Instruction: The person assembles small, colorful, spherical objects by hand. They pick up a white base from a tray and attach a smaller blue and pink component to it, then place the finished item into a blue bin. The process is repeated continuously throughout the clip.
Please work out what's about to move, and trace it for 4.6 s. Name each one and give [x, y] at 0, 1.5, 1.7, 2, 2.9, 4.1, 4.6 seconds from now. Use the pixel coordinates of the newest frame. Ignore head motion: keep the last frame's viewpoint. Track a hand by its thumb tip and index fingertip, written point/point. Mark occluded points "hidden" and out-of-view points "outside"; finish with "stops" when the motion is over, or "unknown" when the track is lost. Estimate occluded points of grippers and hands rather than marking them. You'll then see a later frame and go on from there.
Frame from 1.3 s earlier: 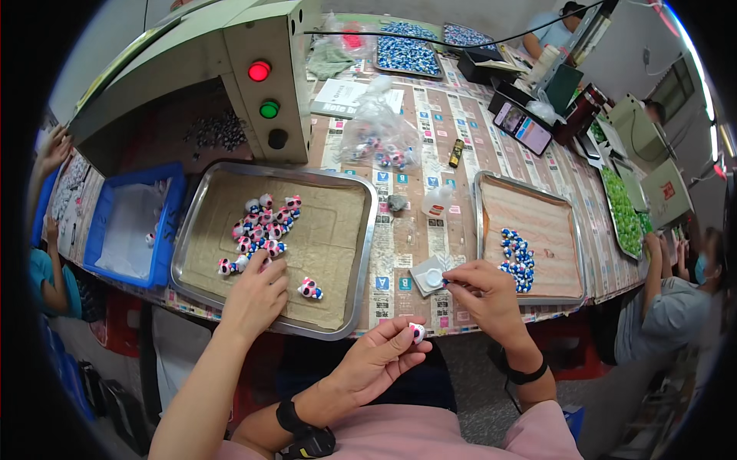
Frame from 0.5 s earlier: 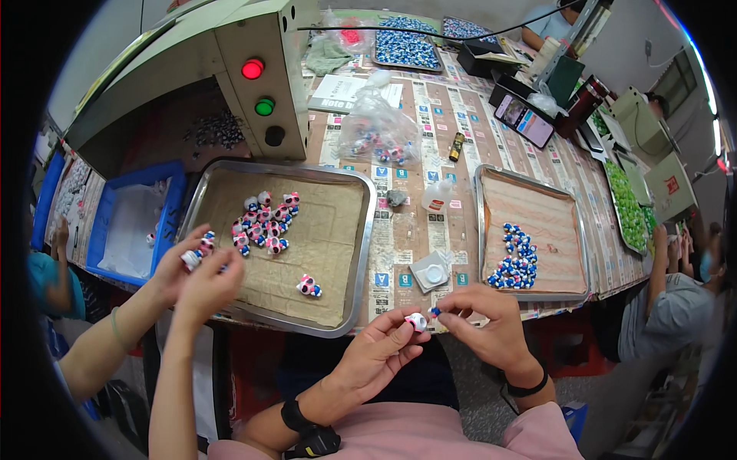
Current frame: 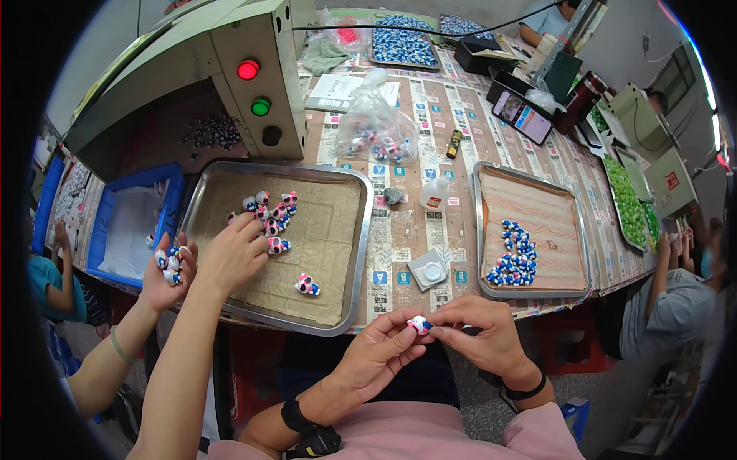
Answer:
white and pink toy head: [417, 325] [290, 297] [291, 300] stops
small blue toy body: [427, 327] [300, 299] stops
white and pink toy head: hidden hidden [295, 326] [397, 337] [400, 324] [322, 283] [277, 270]
small blue toy body: hidden [496, 256] [479, 281] [449, 276] [423, 314] [336, 277] [288, 267]
left hand: [409, 330]/[419, 313] [287, 305]/[287, 288] [313, 327]/[308, 305] [395, 340]/[405, 326] [392, 328]/[402, 310] [333, 299]/[332, 279] [183, 247]/[180, 227]
right hand: [439, 332]/[434, 318] [497, 264]/[496, 254] [481, 289]/[478, 277] [454, 284]/[450, 272] [432, 321]/[429, 306] [419, 328]/[412, 308] [432, 322]/[426, 312]

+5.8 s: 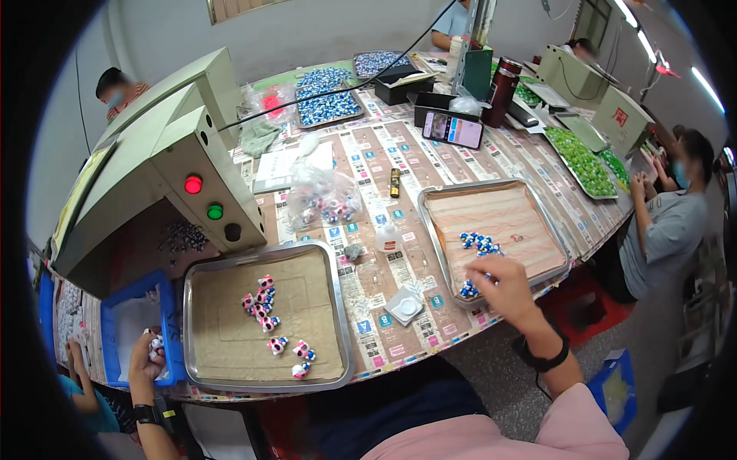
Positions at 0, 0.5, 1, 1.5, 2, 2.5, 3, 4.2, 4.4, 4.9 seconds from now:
white and pink toy head: hidden hidden hidden [346, 346] [350, 353] [361, 364] [377, 364] [392, 365] [366, 359] [301, 340]
small blue toy body: hidden hidden [462, 259] [449, 285] [431, 318] [421, 305] [414, 303] [399, 364] [378, 358] [316, 340]
white and pink toy head: hidden hidden hidden [359, 358] [367, 375] [370, 382] [380, 386] hidden hidden hidden
left hand: [154, 332]/[157, 329] [149, 330]/[152, 323] [153, 337]/[154, 310] [331, 344]/[355, 333] [337, 352]/[364, 346] [346, 363]/[369, 353] [366, 363]/[385, 355] [390, 368]/[396, 355] [366, 361]/[368, 352] [312, 343]/[305, 333]
right hand: [475, 278]/[470, 269] [474, 248]/[468, 238] [465, 262]/[458, 257] [453, 301]/[444, 294] [436, 325]/[425, 310] [430, 309]/[422, 297] [421, 305]/[417, 298] [411, 369]/[403, 356] [414, 348]/[404, 333] [464, 232]/[460, 226]

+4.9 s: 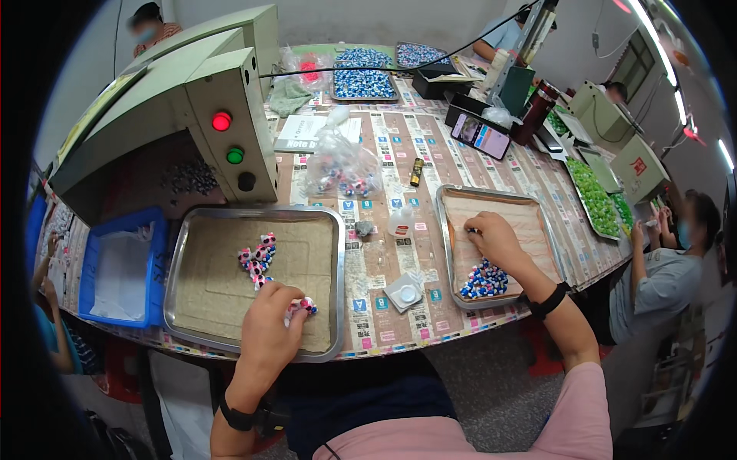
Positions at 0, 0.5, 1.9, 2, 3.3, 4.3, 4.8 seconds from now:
white and pink toy head: [295, 306] [305, 295] stops
white and pink toy head: hidden [335, 335] [379, 350] [379, 349] [389, 352] [282, 322] [293, 324]
small blue toy body: [473, 230] [435, 292] [418, 296] [419, 294] [398, 349] [295, 321] [300, 320]
small blue toy body: hidden hidden hidden hidden hidden [481, 240] [443, 286]
left hand: [304, 311]/[299, 299] [322, 338]/[336, 323] [379, 358]/[376, 340] [376, 356]/[375, 338] [386, 363]/[384, 341] [288, 324]/[284, 315] [330, 340]/[351, 345]
right hand: [472, 235]/[468, 228] [440, 299]/[434, 289] [423, 304]/[419, 292] [425, 301]/[421, 288] [404, 355]/[397, 338] [483, 244]/[480, 237] [447, 289]/[439, 278]

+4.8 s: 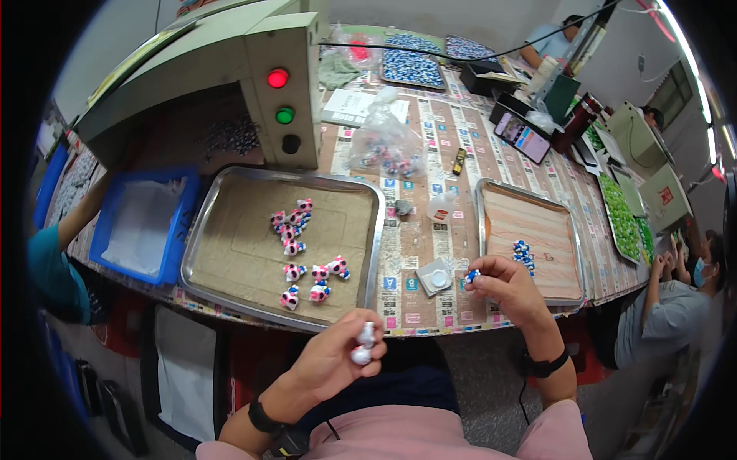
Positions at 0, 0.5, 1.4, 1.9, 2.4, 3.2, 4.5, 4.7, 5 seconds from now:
white and pink toy head: [366, 335] [390, 333] [388, 339] [395, 332] [405, 334] [397, 341] [328, 288] stops
small blue toy body: [472, 276] [448, 285] [445, 274] [442, 278] [418, 329] [409, 339] [338, 281] stops
white and pink toy head: hidden hidden hidden hidden [381, 340] [370, 342] [312, 350] [323, 362] [338, 374]
small white glue bottle: [441, 208] [441, 208] [441, 208] [441, 208] [441, 208] [441, 208] [480, 290] stops
left hand: [356, 314]/[377, 322] [378, 331]/[393, 314] [377, 337]/[388, 327] [383, 332]/[398, 318] [399, 338]/[406, 325] [390, 343]/[395, 327] [319, 351]/[319, 340] [326, 359]/[331, 353] [338, 370]/[348, 366]
right hand: [476, 279]/[469, 268] [451, 291]/[445, 278] [450, 280]/[447, 270] [447, 284]/[445, 275] [426, 335]/[420, 319] [419, 340]/[412, 327] [473, 299]/[482, 276] stops

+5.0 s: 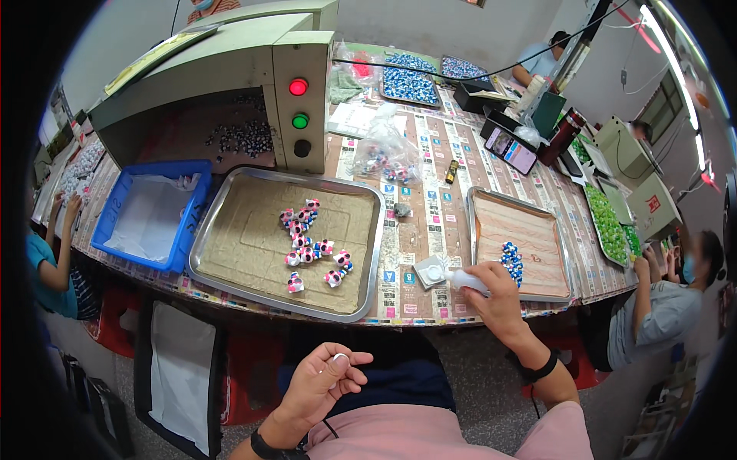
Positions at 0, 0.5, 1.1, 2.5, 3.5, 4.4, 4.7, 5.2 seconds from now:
white and pink toy head: [340, 360] [350, 365] [342, 364] [386, 346] [398, 332] [405, 328] [408, 331] [404, 338]
small blue toy body: hidden hidden hidden hidden [443, 272] [428, 312] [420, 328] [415, 337]
small white glue bottle: [469, 282] [469, 278] [446, 210] [434, 198] stops
left hand: [341, 356]/[349, 353] [345, 360]/[359, 358] [334, 357]/[347, 355] [377, 341]/[387, 333] [386, 330]/[399, 322] [400, 332]/[406, 318] [405, 336]/[410, 320] [405, 342]/[408, 329]
right hand: [470, 290]/[471, 272] [468, 287]/[471, 269] [441, 219]/[436, 204] [499, 252]/[494, 248] [447, 278]/[443, 268] [436, 313]/[432, 301] [427, 331]/[421, 319] [421, 341]/[417, 327]

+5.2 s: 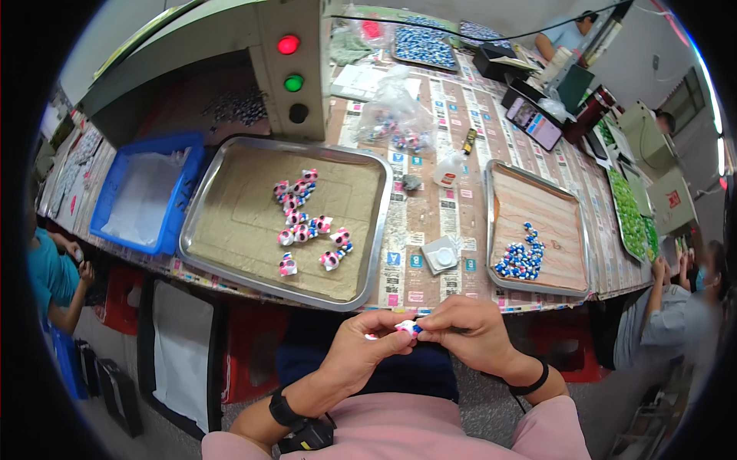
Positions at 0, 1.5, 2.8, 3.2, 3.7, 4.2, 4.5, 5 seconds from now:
white and pink toy head: [407, 330] [313, 271] stops
small blue toy body: [418, 329] [321, 280] [321, 280] [321, 280] [321, 280] hidden hidden hidden
white and pink toy head: hidden [393, 313] [411, 316] [419, 321] [418, 328] [346, 288] [335, 285] [335, 285]
small blue toy body: hidden [467, 270] [434, 306] [432, 317] [430, 327] [355, 282] hidden hidden
left hand: [407, 335]/[411, 319] [390, 317]/[406, 294] [406, 323]/[411, 301] [415, 330]/[420, 309] [416, 336]/[422, 318] [351, 295]/[347, 277] [258, 259]/[253, 240] [193, 208]/[193, 178]
right hand: [424, 335]/[420, 321] [473, 278]/[464, 263] [442, 313]/[440, 298] [439, 323]/[434, 309] [435, 335]/[435, 321] [426, 317]/[420, 299] [441, 317]/[435, 307] [436, 318]/[431, 308]

